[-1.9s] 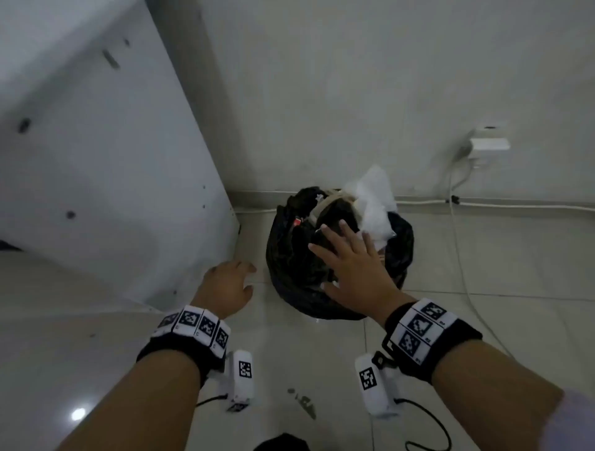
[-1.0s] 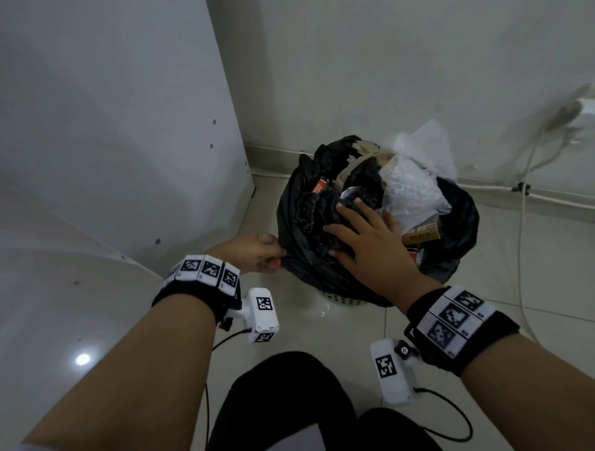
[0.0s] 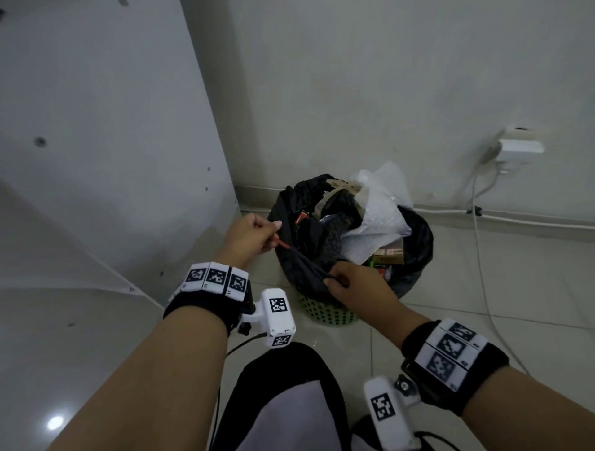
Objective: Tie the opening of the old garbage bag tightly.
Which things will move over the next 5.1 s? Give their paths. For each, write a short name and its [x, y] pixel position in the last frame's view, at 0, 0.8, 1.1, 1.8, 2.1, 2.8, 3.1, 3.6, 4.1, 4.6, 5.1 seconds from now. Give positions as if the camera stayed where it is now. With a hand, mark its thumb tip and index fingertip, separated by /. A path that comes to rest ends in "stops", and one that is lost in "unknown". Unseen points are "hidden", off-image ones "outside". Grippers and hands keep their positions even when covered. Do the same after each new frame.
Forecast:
black garbage bag with red drawstring: [351, 244] [354, 243] [374, 215] [382, 212] [379, 208] [364, 201] [363, 210] [361, 212] [364, 209] [359, 215] [359, 203]
left hand: [277, 223]/[270, 228] [306, 168]/[312, 178] [322, 116]/[337, 131] [359, 132]/[345, 117] [367, 126]/[347, 121] [348, 119]/[326, 105] [328, 122]/[326, 113] [321, 95]/[309, 96] [330, 130]/[320, 115] [347, 115]/[320, 101] [357, 118]/[323, 98]
right hand: [326, 279]/[334, 287] [373, 192]/[373, 202] [390, 142]/[389, 152] [396, 131]/[396, 145] [384, 121]/[384, 133] [360, 114]/[365, 114] [374, 149]/[379, 155] [372, 162]/[375, 164] [373, 159]/[371, 161] [372, 160]/[388, 169] [379, 108]/[372, 97]

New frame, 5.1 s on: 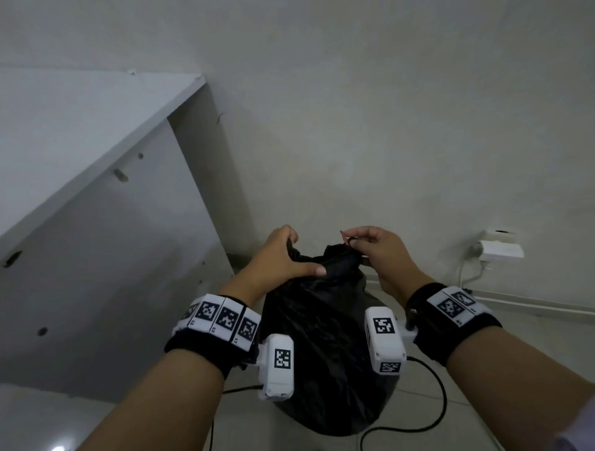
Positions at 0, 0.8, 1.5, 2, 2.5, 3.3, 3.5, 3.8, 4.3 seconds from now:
black garbage bag with red drawstring: [327, 344] [325, 328] [331, 317] [333, 317] [338, 327] [340, 334] [338, 334] [339, 333] [331, 331]
left hand: [325, 268]/[295, 246] [288, 211]/[296, 214] [292, 112]/[292, 108] [319, 55]/[318, 49] [329, 166]/[329, 191] [347, 204]/[347, 220] [342, 199]/[337, 219] [348, 229]/[340, 205] [342, 212]/[343, 208]
right hand: [351, 244]/[344, 236] [325, 198]/[318, 207] [347, 110]/[332, 121] [316, 99]/[304, 109] [335, 77]/[321, 74] [339, 123]/[331, 136] [325, 152]/[316, 158] [337, 143]/[329, 154] [320, 188]/[310, 195]

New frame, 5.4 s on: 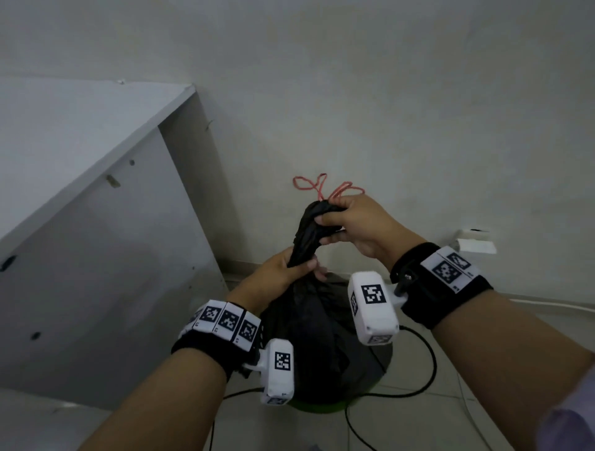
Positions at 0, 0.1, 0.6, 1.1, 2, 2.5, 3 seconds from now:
black garbage bag with red drawstring: [321, 330] [322, 331] [324, 334] [335, 335] [328, 339] [332, 336] [330, 341]
left hand: [317, 262]/[320, 261] [312, 257]/[316, 261] [317, 283]/[322, 278] [306, 269]/[310, 269] [319, 289]/[315, 272] [333, 288]/[337, 272] [321, 299]/[323, 298]
right hand: [317, 221]/[314, 212] [311, 225]/[310, 215] [325, 235]/[323, 228] [326, 325]/[327, 274] [336, 304]/[343, 294] [324, 268]/[324, 275] [342, 260]/[339, 262]

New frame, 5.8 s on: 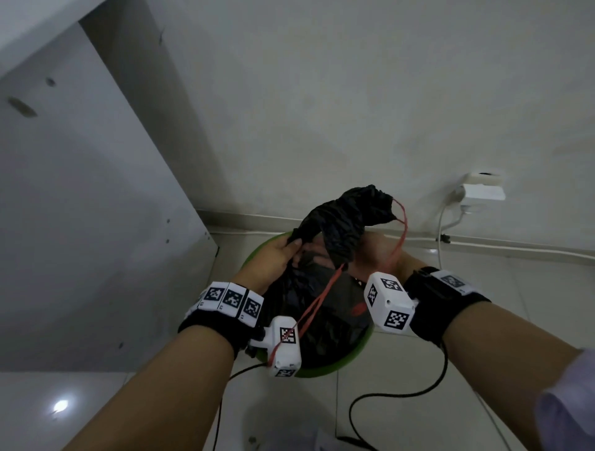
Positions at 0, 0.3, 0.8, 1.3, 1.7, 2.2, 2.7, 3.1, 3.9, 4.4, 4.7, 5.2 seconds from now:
black garbage bag with red drawstring: [318, 298] [322, 301] [322, 307] [320, 306] [314, 296] [310, 294] [315, 288] [313, 301] [307, 300] [305, 305] [302, 301] [307, 301]
left hand: [303, 239]/[310, 248] [301, 233]/[309, 238] [292, 237]/[302, 237] [295, 240]/[304, 244] [293, 230]/[297, 238] [290, 239]/[294, 240] [280, 236]/[283, 250] [301, 237]/[299, 250] [295, 244]/[306, 249] [300, 238]/[301, 255] [298, 235]/[285, 261] [298, 238]/[301, 251]
right hand: [329, 233]/[315, 235] [372, 202]/[312, 243] [335, 226]/[296, 252] [315, 242]/[299, 248] [324, 277]/[329, 280] [323, 288]/[328, 300] [355, 243]/[363, 226] [311, 271]/[309, 219] [348, 214]/[331, 221] [298, 276]/[288, 241] [335, 244]/[325, 237] [334, 266]/[333, 249]

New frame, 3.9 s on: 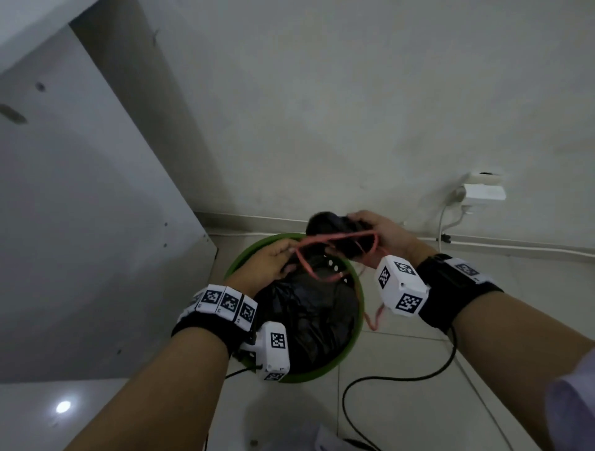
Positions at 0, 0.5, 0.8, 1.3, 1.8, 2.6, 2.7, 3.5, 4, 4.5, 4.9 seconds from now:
black garbage bag with red drawstring: [307, 305] [305, 310] [302, 306] [307, 306] [306, 299] [297, 299] [297, 299] [295, 303] [298, 304] [289, 310] [282, 314]
left hand: [294, 247]/[306, 253] [299, 242]/[301, 259] [297, 239]/[284, 266] [297, 242]/[300, 255] [299, 235]/[300, 240] [282, 230]/[270, 251] [279, 226]/[269, 244] [300, 242]/[293, 253] [275, 249]/[274, 253] [272, 243]/[265, 263] [270, 270]/[274, 253]
right hand: [347, 217]/[330, 224] [297, 280]/[287, 245] [335, 247]/[325, 240] [334, 269]/[332, 253] [319, 246]/[331, 264] [349, 255]/[361, 247] [343, 254]/[351, 248] [307, 239]/[304, 227] [312, 246]/[317, 259] [279, 290]/[290, 297] [271, 282]/[261, 283]

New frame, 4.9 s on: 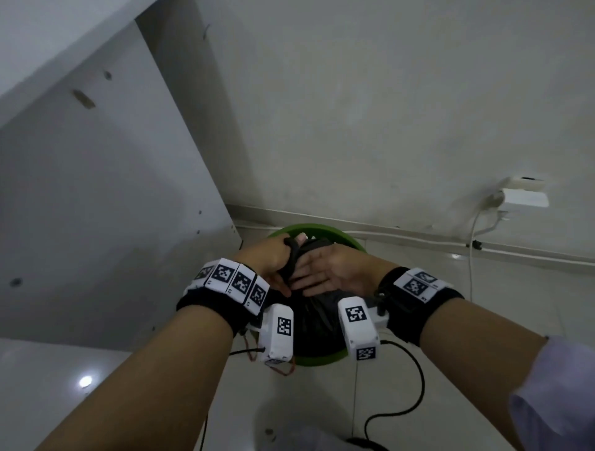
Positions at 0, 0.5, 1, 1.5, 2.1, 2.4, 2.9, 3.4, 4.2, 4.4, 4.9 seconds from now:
black garbage bag with red drawstring: [311, 305] [312, 299] [317, 293] [328, 285] [323, 290] [328, 288] [327, 293] [321, 289] [313, 293] [310, 295] [310, 301]
left hand: [301, 262]/[305, 246] [319, 256]/[335, 243] [315, 247]/[317, 235] [303, 232]/[308, 234] [305, 233]/[309, 234] [297, 222]/[301, 236] [288, 224]/[300, 248] [300, 250]/[308, 257] [303, 245]/[300, 221] [302, 246]/[297, 217] [302, 257]/[295, 216]
right hand: [303, 273]/[293, 273] [308, 216]/[298, 227] [330, 235]/[329, 233] [337, 230]/[348, 208] [327, 257]/[331, 232] [345, 238]/[354, 249] [326, 266]/[322, 273] [306, 253]/[302, 255] [293, 241]/[307, 251] [293, 238]/[300, 246] [292, 244]/[298, 258]

